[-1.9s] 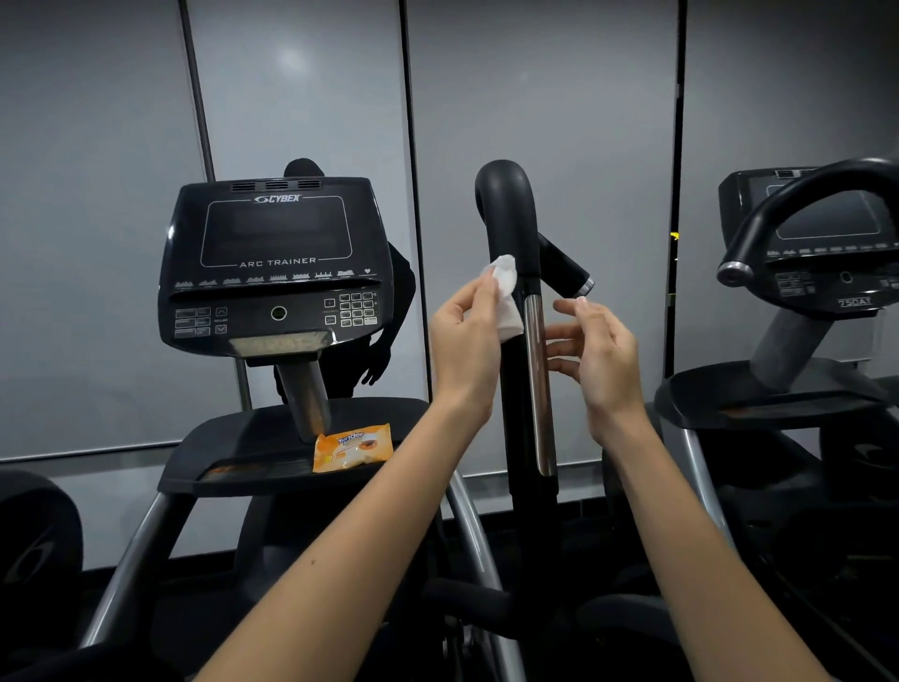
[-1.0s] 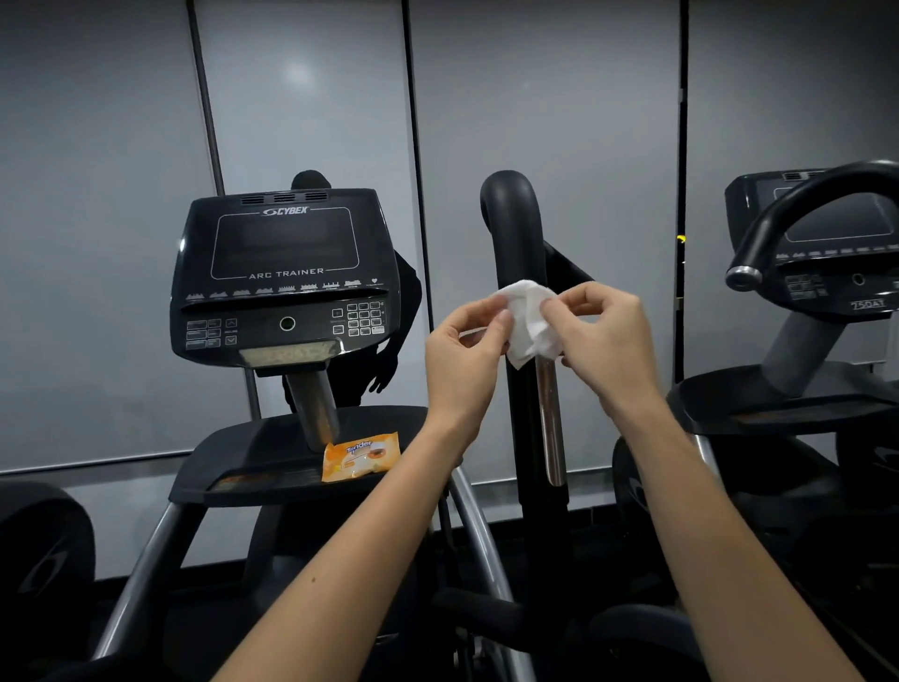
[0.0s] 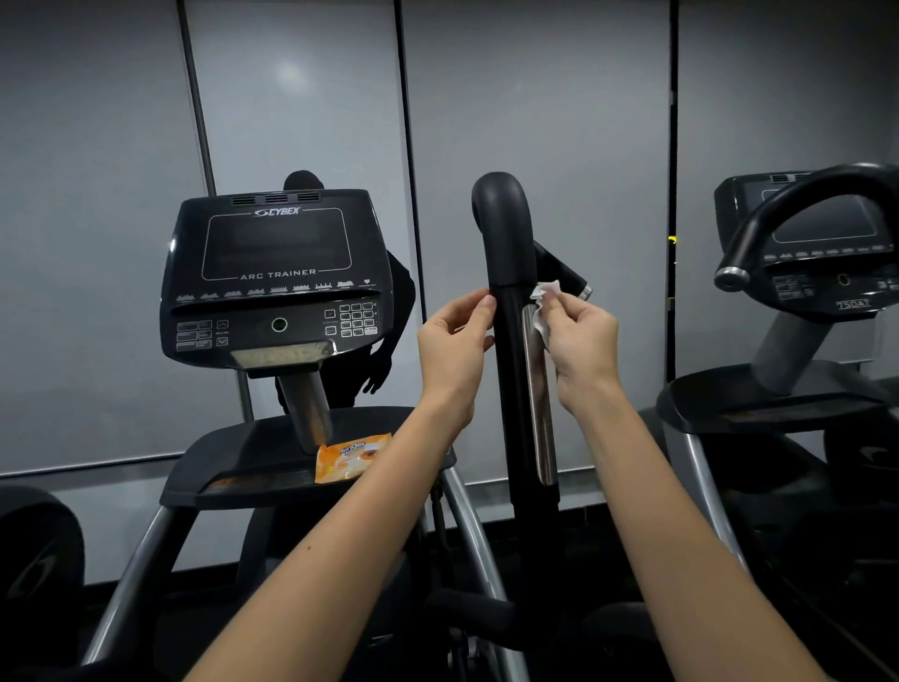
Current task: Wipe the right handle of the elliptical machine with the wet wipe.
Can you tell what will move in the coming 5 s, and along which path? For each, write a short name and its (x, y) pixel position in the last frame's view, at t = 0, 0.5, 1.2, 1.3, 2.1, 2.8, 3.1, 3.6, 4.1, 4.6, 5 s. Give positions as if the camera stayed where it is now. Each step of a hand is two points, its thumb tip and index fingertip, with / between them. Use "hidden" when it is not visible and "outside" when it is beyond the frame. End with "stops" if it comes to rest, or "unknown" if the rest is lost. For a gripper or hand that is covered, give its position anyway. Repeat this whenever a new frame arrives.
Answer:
white wet wipe: (542, 302) (518, 308) (513, 220) (514, 226) (532, 216) (519, 237) (515, 181) (527, 244) (512, 168) (526, 187) (510, 203)
left hand: (491, 299)/(498, 289) (497, 298)/(496, 290) (490, 217)/(471, 222) (491, 217)/(485, 222) (487, 220)/(492, 214) (492, 219)/(492, 223) (491, 224)/(487, 219) (495, 188)/(478, 188) (492, 196)/(490, 189) (492, 195)/(493, 187) (489, 194)/(483, 193)
right hand: (543, 289)/(524, 292) (526, 285)/(516, 283) (521, 204)/(522, 193) (525, 227)/(523, 211) (520, 210)/(519, 207) (532, 235)/(518, 217) (524, 180)/(513, 167) (537, 241)/(527, 227) (513, 159)/(510, 158) (513, 172)/(511, 187) (515, 192)/(509, 190)

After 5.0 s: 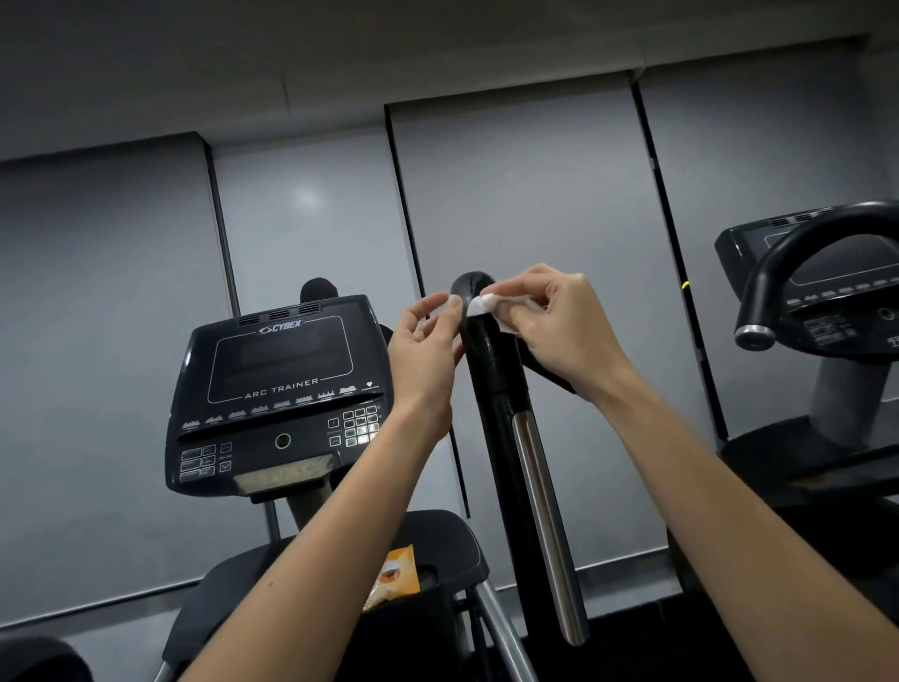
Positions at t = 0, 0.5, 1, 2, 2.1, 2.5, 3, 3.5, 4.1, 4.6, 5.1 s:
white wet wipe: (483, 305) (492, 340) (464, 310) (470, 334) (463, 325) (461, 356) (466, 380) (495, 352) (468, 276) (469, 293) (475, 272)
left hand: (461, 299)/(455, 298) (498, 331)/(475, 318) (456, 304)/(457, 292) (458, 334)/(461, 322) (453, 323)/(454, 316) (466, 351)/(467, 338) (467, 381)/(470, 364) (485, 355)/(491, 333) (457, 266)/(458, 260) (460, 287)/(476, 285) (474, 262)/(471, 263)
right hand: (487, 295)/(480, 293) (558, 332)/(525, 296) (513, 350)/(506, 326) (513, 353)/(510, 326) (514, 352)/(511, 326) (513, 354)/(508, 327) (513, 355)/(508, 329) (511, 354)/(508, 330) (519, 313)/(512, 312) (490, 303)/(475, 293) (504, 310)/(491, 292)

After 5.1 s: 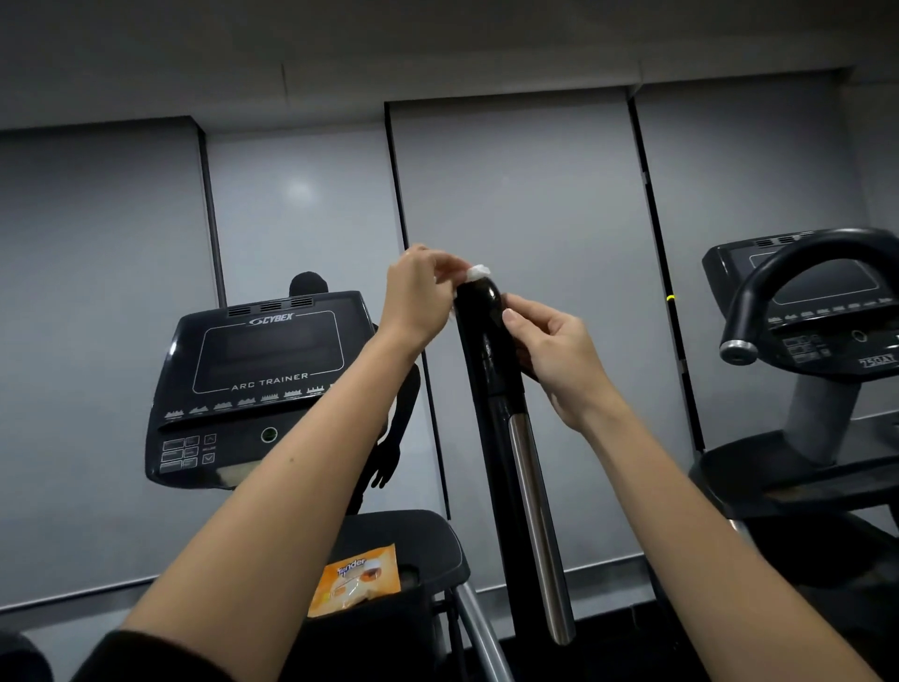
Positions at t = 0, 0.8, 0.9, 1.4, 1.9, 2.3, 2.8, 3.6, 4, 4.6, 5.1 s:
white wet wipe: (476, 274) (460, 275) (450, 288) (454, 335) (463, 320) (485, 319) (486, 309) (472, 277) (484, 265) (512, 319) (522, 308)
left hand: (476, 264)/(473, 266) (449, 274)/(457, 274) (451, 283)/(447, 284) (451, 330)/(461, 326) (452, 306)/(464, 299) (447, 309)/(457, 291) (457, 331)/(455, 313) (449, 307)/(451, 291) (473, 265)/(504, 276) (462, 277)/(477, 291) (462, 282)/(481, 307)
right hand: (503, 313)/(491, 295) (505, 314)/(492, 297) (504, 314)/(491, 297) (505, 315)/(493, 299) (529, 305)/(512, 301) (517, 286)/(504, 293) (500, 313)/(508, 316) (476, 265)/(470, 273) (477, 265)/(473, 275) (524, 332)/(514, 342) (539, 316)/(518, 319)

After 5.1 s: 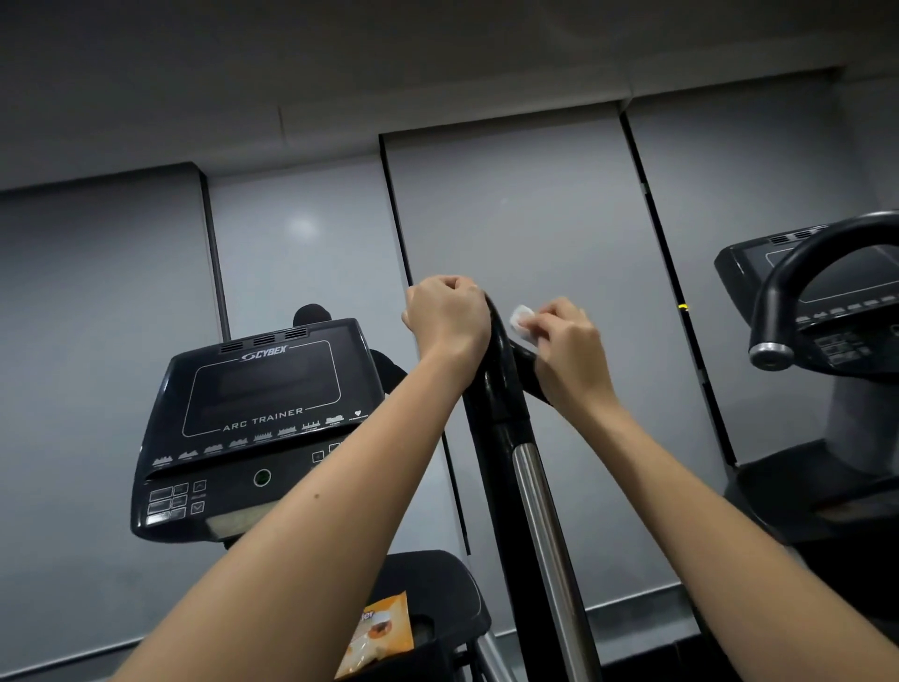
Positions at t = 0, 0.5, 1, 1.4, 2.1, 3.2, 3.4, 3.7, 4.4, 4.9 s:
white wet wipe: (523, 322) (514, 348) (538, 323) (547, 339) (563, 365) (519, 341) (534, 349) (503, 328) (521, 360) (525, 379)
left hand: (452, 296)/(472, 322) (456, 299)/(464, 312) (456, 296)/(459, 306) (458, 294)/(476, 306) (459, 297)/(459, 305) stops
right hand: (543, 330)/(519, 334) (538, 370)/(513, 366) (553, 339)/(535, 338) (491, 354)/(491, 366) (585, 378)/(560, 380) (536, 356)/(512, 357) (539, 358)/(533, 367) (508, 325)/(492, 328) (543, 380)/(512, 365) (551, 425)/(534, 407)

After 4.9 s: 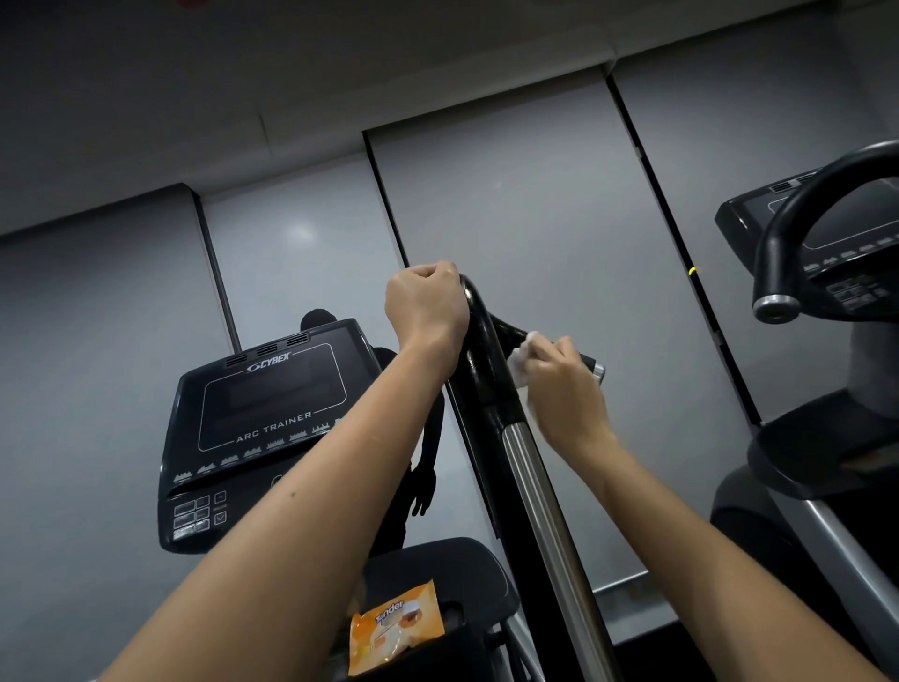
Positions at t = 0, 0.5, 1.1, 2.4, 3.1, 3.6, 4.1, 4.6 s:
white wet wipe: (521, 360) (562, 336) (544, 336) (529, 328) (515, 378) (499, 333) (485, 291) (523, 324)
left hand: (443, 281)/(440, 290) (442, 279)/(438, 290) (442, 281)/(437, 290) (444, 278)/(442, 289) (444, 281)/(440, 292) (447, 281)/(462, 305) (447, 284)/(463, 302) (446, 281)/(440, 289)
right hand: (553, 403)/(533, 387) (590, 354)/(570, 349) (581, 352)/(550, 362) (531, 328)/(525, 324) (515, 369)/(500, 362) (478, 315)/(479, 324) (495, 297)/(474, 305) (530, 335)/(518, 341)

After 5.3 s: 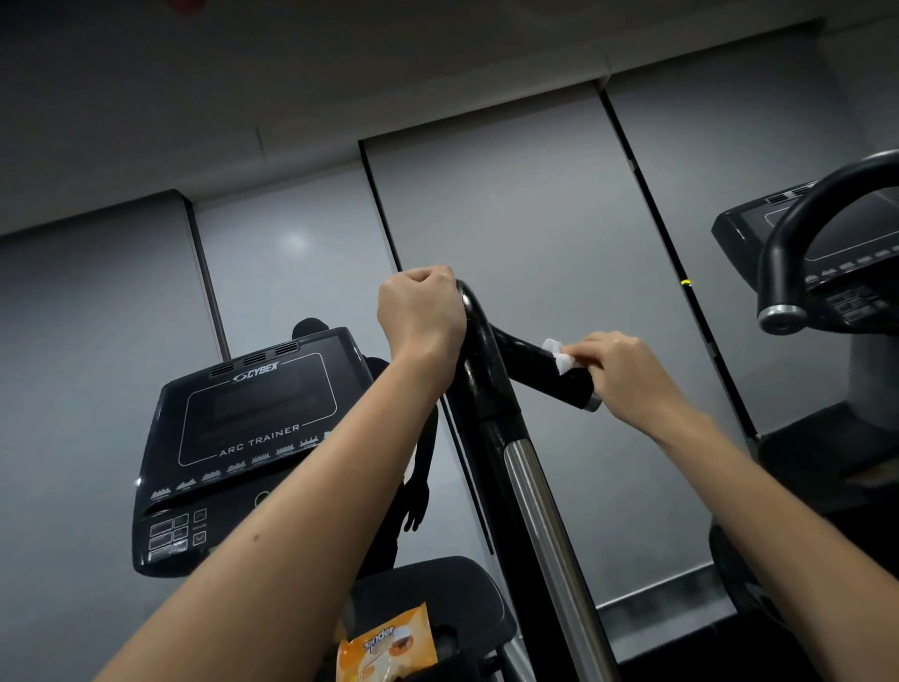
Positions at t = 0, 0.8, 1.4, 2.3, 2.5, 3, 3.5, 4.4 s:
white wet wipe: (560, 356) (501, 333) (586, 384) (539, 341) (561, 351) (553, 355) (567, 384) (504, 326)
right hand: (584, 355)/(557, 360) (537, 362)/(510, 341) (614, 394)/(598, 385) (565, 347)/(534, 354) (596, 360)/(556, 371) (561, 348)/(560, 362) (585, 381)/(564, 384) (493, 323)/(498, 325)

